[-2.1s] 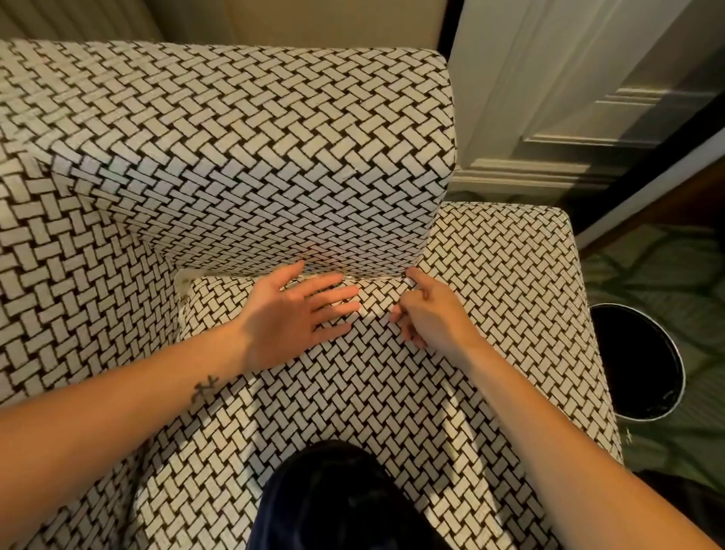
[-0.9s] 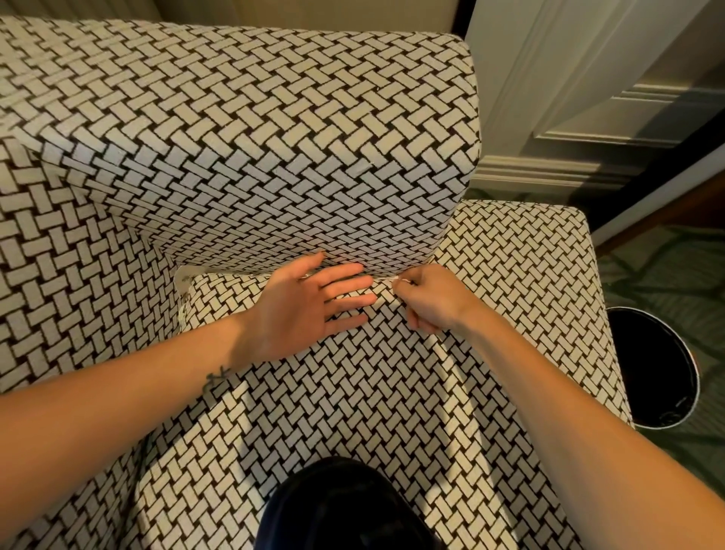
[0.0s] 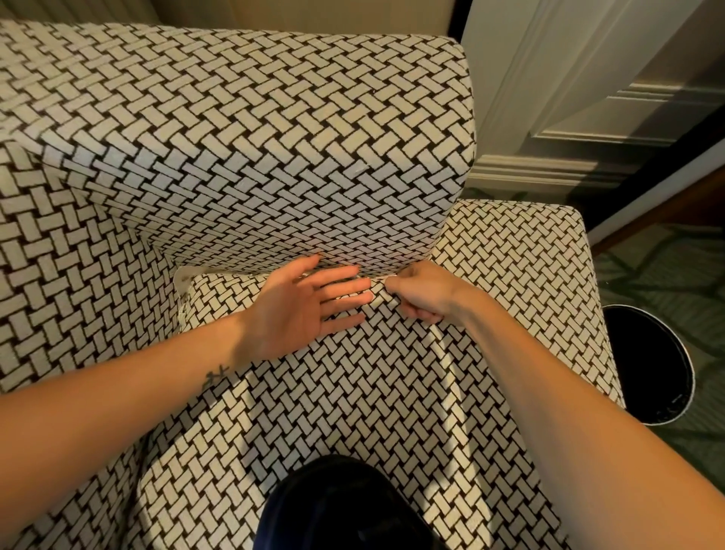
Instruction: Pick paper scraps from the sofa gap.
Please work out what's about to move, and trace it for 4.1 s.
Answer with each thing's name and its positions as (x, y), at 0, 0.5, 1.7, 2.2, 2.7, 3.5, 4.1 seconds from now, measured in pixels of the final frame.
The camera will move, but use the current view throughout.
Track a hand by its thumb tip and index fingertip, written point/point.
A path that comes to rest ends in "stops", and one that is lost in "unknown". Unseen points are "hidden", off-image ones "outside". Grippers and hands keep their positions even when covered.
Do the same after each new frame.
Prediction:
crumpled white paper scraps: hidden hidden (369, 279) (377, 275) (374, 275) (333, 301) (326, 311)
left hand: (325, 261)/(360, 274) (328, 265)/(366, 298) (326, 267)/(366, 298) (325, 269)/(361, 299) (326, 267)/(363, 298) (327, 301)/(344, 289) (319, 314)/(338, 305)
right hand: (388, 290)/(390, 303) (388, 292)/(385, 283) (378, 274)/(376, 280) (371, 272)/(379, 296) (388, 275)/(380, 283) (369, 288)/(363, 276) (343, 284)/(339, 275)

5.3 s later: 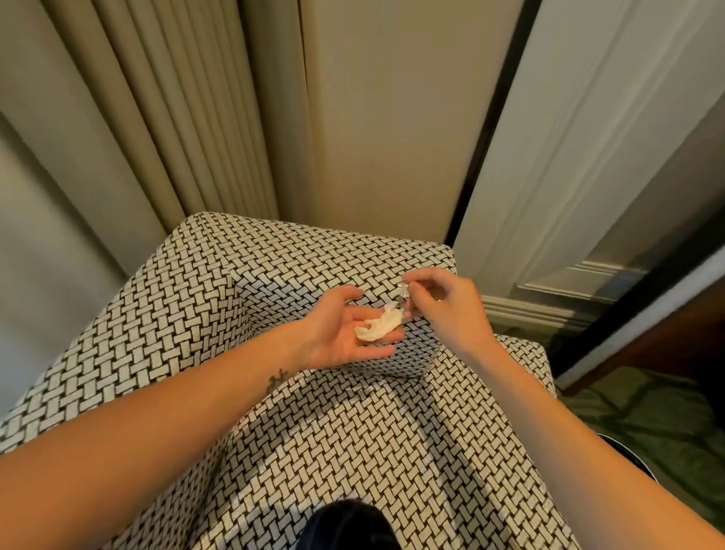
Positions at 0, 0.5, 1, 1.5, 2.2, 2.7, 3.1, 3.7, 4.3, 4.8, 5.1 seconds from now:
crumpled white paper scraps: (381, 324) (392, 321) (386, 328) (363, 384) (359, 399) (354, 391) stops
silver coin: (403, 290) (403, 263) stops
left hand: (366, 296)/(390, 321) (376, 288)/(402, 323) (370, 297)/(396, 327) (350, 356)/(372, 378) (348, 374)/(360, 397) (342, 369)/(357, 386) stops
right hand: (414, 286)/(403, 279) (403, 259)/(399, 252) (415, 274)/(406, 265) (391, 347)/(381, 339) (375, 384)/(385, 376) (371, 383)/(370, 387) (365, 377)/(365, 393) (364, 371)/(366, 381) (364, 371)/(366, 380) (370, 372)/(364, 378) (373, 372)/(366, 375)

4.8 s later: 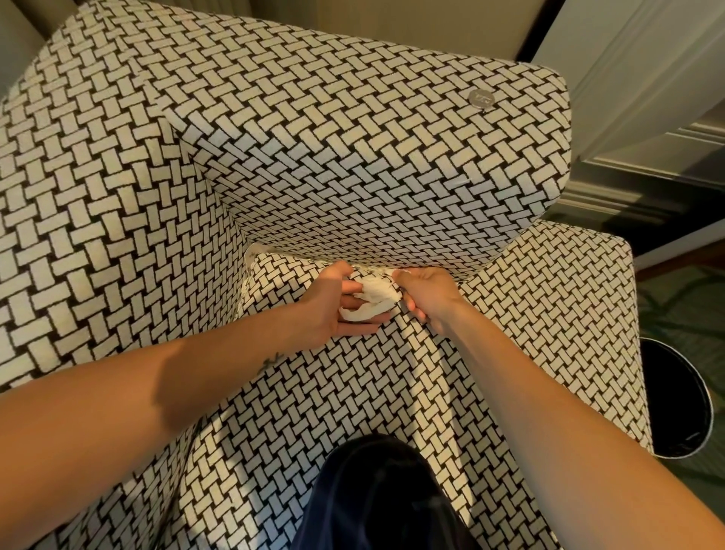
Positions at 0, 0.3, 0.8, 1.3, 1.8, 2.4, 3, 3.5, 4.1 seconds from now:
crumpled white paper scraps: (373, 299) (376, 298) (386, 299) (382, 293) (368, 301) (366, 293) (348, 279) stops
left hand: (354, 274)/(369, 292) (357, 273)/(374, 291) (374, 280)/(390, 297) (378, 298)/(384, 290) (368, 284)/(381, 289) (359, 289)/(371, 266) (324, 263)/(340, 264) (303, 237)/(342, 257) (302, 237)/(340, 259)
right hand: (398, 275)/(389, 280) (402, 275)/(392, 278) (419, 280)/(405, 266) (404, 297)/(397, 274) (370, 294)/(371, 281) (374, 281)/(373, 295) (377, 275)/(373, 287) (376, 273)/(373, 276) (371, 269)/(371, 277)

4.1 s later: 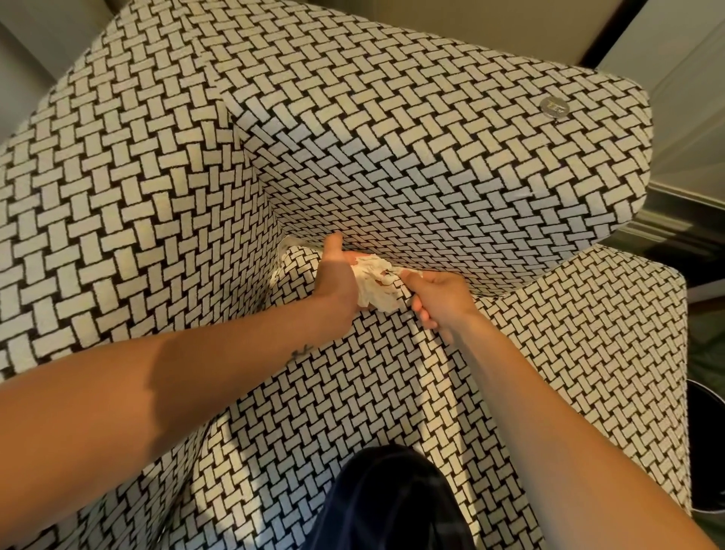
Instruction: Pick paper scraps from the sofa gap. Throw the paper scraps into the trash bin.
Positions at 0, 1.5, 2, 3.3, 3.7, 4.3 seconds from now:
crumpled white paper scraps: (376, 284) (457, 328) (628, 383) (673, 437) (673, 437) hidden
left hand: (338, 234)/(373, 260) (469, 337)/(470, 327) (695, 419)/(687, 386) (720, 412)/(703, 415) outside (432, 294)/(463, 308)
right hand: (404, 274)/(402, 282) (498, 344)/(489, 324) outside outside unknown

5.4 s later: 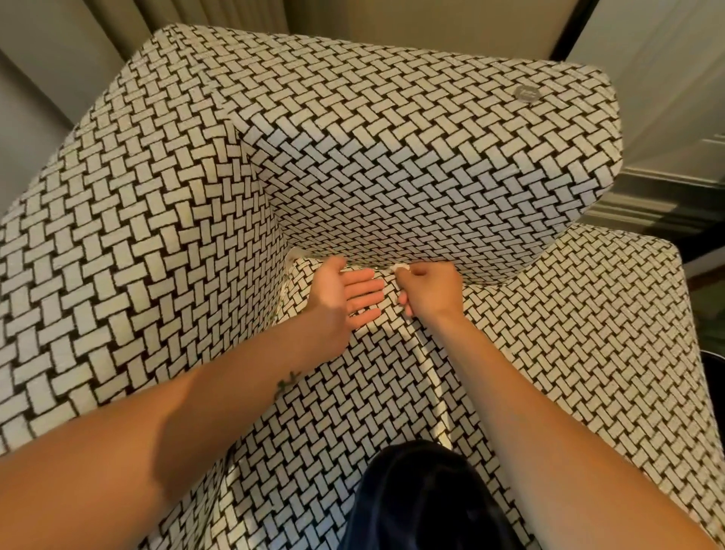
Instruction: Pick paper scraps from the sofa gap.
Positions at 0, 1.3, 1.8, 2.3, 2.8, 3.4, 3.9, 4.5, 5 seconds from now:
crumpled white paper scrap: (400, 268) (360, 287) (353, 286) (348, 286) (341, 299) (350, 316) (343, 326) stops
left hand: (341, 263)/(374, 278) (345, 269)/(364, 268) (318, 256)/(356, 268) (312, 252)/(352, 262) (296, 272)/(341, 284) (318, 290)/(368, 309) (321, 293)/(363, 306) (324, 289)/(367, 297) (329, 292)/(369, 300)
right hand: (400, 269)/(395, 284) (381, 272)/(398, 283) (371, 264)/(380, 274) (356, 267)/(378, 275) (358, 270)/(379, 277) (357, 271)/(378, 274) (345, 268)/(373, 279) (348, 272)/(376, 272) (344, 262)/(370, 272)

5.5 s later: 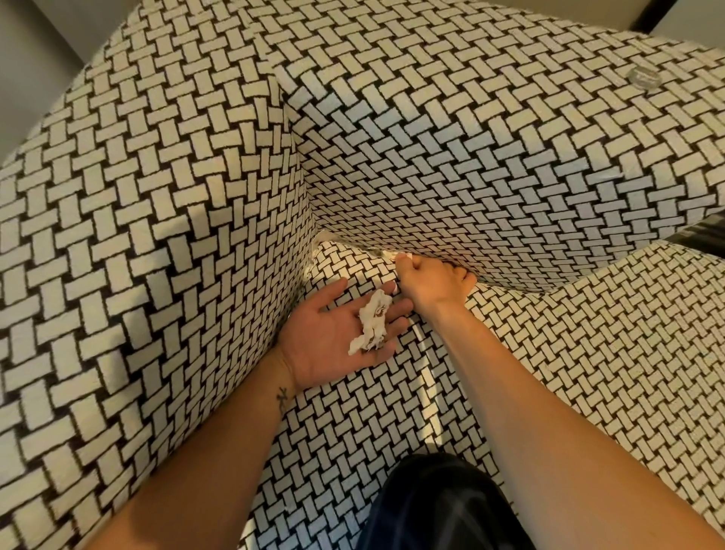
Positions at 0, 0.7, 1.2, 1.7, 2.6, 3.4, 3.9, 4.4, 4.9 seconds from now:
crumpled white paper scrap: (372, 321) (376, 321) (379, 321) (374, 319) (496, 232) (500, 224) (410, 272) (392, 296) (383, 282)
silver coin: hidden (397, 258) (394, 262) (391, 266) (550, 157) (577, 92) stops
left hand: (355, 285)/(399, 299) (359, 285)/(402, 302) (359, 284)/(401, 304) (355, 286)/(398, 309) (487, 177)/(525, 212) (487, 165)/(540, 197) (392, 231)/(434, 237) (351, 269)/(400, 268) (341, 250)/(386, 254)
right hand: (403, 253)/(403, 274) (394, 265)/(389, 245) (372, 256)/(372, 248) (402, 262)/(389, 266) (587, 152)/(578, 139) (643, 68)/(625, 58) (480, 215)/(469, 201) (421, 265)/(404, 261) (400, 272)/(399, 284)

